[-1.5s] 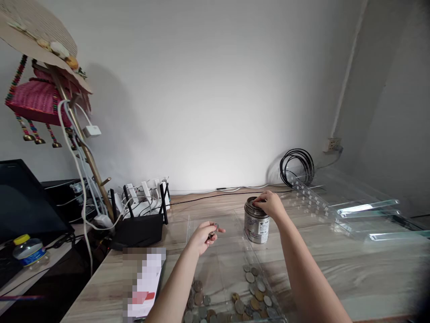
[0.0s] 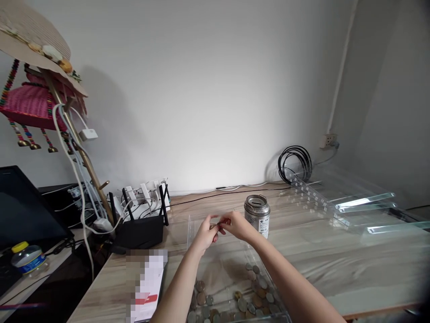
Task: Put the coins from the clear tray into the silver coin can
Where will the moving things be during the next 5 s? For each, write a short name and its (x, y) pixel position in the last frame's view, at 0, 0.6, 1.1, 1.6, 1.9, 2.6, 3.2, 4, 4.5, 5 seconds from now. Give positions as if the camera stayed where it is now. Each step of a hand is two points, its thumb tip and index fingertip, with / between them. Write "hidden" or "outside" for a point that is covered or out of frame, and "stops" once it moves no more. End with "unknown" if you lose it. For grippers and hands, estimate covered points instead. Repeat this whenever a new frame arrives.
left hand: (221, 225)/(219, 218) (219, 229)/(219, 224) (222, 221)/(216, 209) (216, 230)/(218, 224) (218, 225)/(217, 226) (215, 231)/(219, 223) (217, 229)/(217, 218) (216, 228)/(218, 221) (214, 231)/(221, 223) (211, 225)/(213, 220)
right hand: (221, 225)/(219, 229) (260, 200)/(258, 202) (223, 222)/(219, 223) (262, 199)/(257, 197) (253, 196)/(249, 193) (258, 199)/(256, 200) (220, 227)/(217, 228) (257, 196)/(255, 194) (226, 217)/(225, 218) (256, 197)/(253, 197)

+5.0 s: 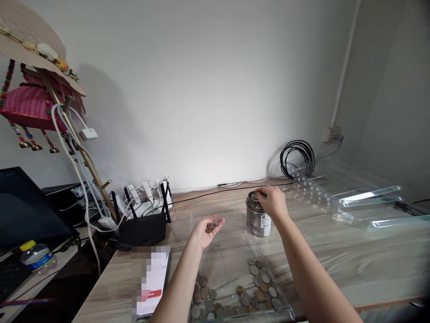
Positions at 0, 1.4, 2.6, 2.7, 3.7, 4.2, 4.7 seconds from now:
left hand: (213, 222)/(215, 217) (212, 214)/(221, 217) (216, 219)/(221, 219) (215, 219)/(220, 219) (211, 216)/(219, 215) (209, 211)/(220, 214) (212, 216)/(219, 217)
right hand: (257, 193)/(254, 193) (236, 204)/(232, 201) (256, 194)/(253, 194) (235, 204)/(233, 204) (257, 194)/(254, 193) (222, 220)/(219, 223) (260, 196)/(257, 199)

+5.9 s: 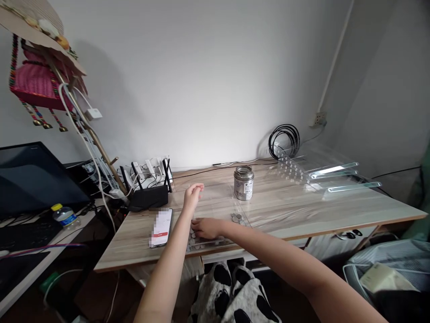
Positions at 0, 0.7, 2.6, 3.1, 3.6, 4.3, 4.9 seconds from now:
handful of coins: hidden (219, 228) (216, 212) (214, 192) (206, 192) (212, 194) (213, 198)
left hand: (200, 188)/(205, 185) (222, 240)/(222, 231) (217, 208)/(218, 203) (219, 190)/(221, 184) (208, 189)/(208, 184) (217, 187)/(219, 186) (222, 192)/(221, 197)
right hand: (197, 235)/(191, 233) (252, 232)/(240, 228) (225, 201)/(223, 200) (219, 188)/(216, 185) (248, 168)/(245, 169) (224, 179)/(221, 180) (248, 169)/(246, 170)

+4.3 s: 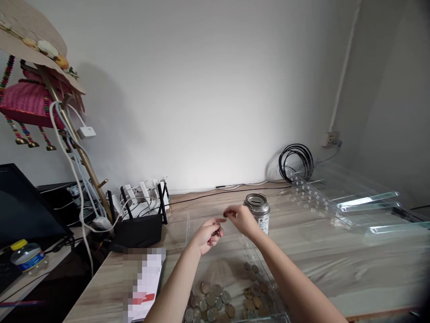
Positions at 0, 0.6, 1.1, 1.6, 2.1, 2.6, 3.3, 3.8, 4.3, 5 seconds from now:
left hand: (222, 224)/(224, 221) (229, 232)/(227, 238) (222, 224)/(220, 229) (219, 233)/(224, 227) (223, 224)/(219, 229) (216, 223)/(219, 222) (216, 225)/(218, 217) (216, 225)/(220, 218) (214, 225)/(216, 217) (218, 226)/(221, 217)
right hand: (230, 212)/(226, 213) (259, 199)/(256, 199) (219, 225)/(217, 227) (259, 198)/(256, 199) (229, 214)/(226, 214) (246, 200)/(243, 200) (245, 199)/(240, 197) (244, 204)/(241, 206) (257, 200)/(255, 201) (219, 225)/(217, 227)

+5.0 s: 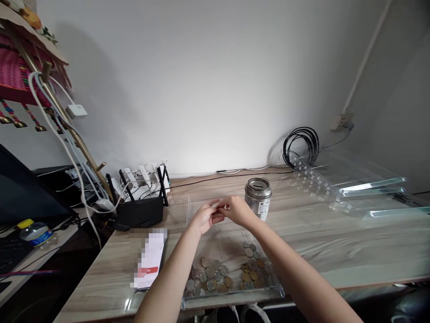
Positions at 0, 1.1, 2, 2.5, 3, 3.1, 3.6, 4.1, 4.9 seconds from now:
handful of coins: hidden hidden hidden hidden hidden hidden (200, 279) (206, 278) (205, 249)
left hand: (219, 209)/(222, 201) (205, 193)/(219, 198) (223, 243)/(226, 241) (205, 288)/(213, 282) (198, 289)/(204, 291) (196, 291)/(204, 290) (192, 289)/(203, 293) (199, 290)/(215, 293) (206, 242)/(208, 240)
right hand: (220, 208)/(217, 210) (218, 209)/(214, 211) (248, 252)/(239, 243) (254, 272)/(245, 261) (257, 282)/(250, 281) (257, 282)/(245, 277) (264, 281)/(256, 283) (253, 287)/(241, 286) (264, 279)/(260, 284)

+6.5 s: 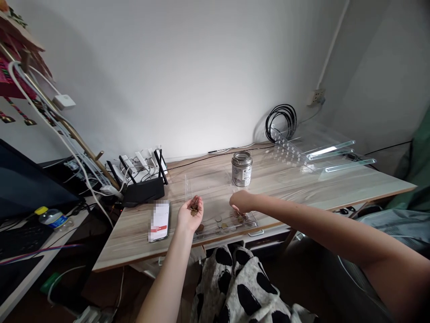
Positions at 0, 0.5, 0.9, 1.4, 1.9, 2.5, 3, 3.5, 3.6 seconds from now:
handful of coins: (194, 209) (200, 204) (213, 192) (208, 184) (204, 186) (203, 185) (207, 185) stops
left hand: (194, 201)/(195, 197) (199, 198)/(202, 194) (214, 186)/(217, 186) (210, 178)/(210, 177) (202, 178)/(207, 177) (205, 180)/(206, 176) (211, 178)/(214, 177) (212, 182)/(214, 178) (214, 181)/(215, 178)
right hand: (245, 211)/(240, 211) (242, 222)/(237, 218) (211, 186)/(216, 190) (246, 153)/(242, 154) (208, 187)/(206, 189) (245, 155)/(243, 157) (215, 172)/(214, 175) (245, 154)/(242, 156) (240, 151)/(237, 151)

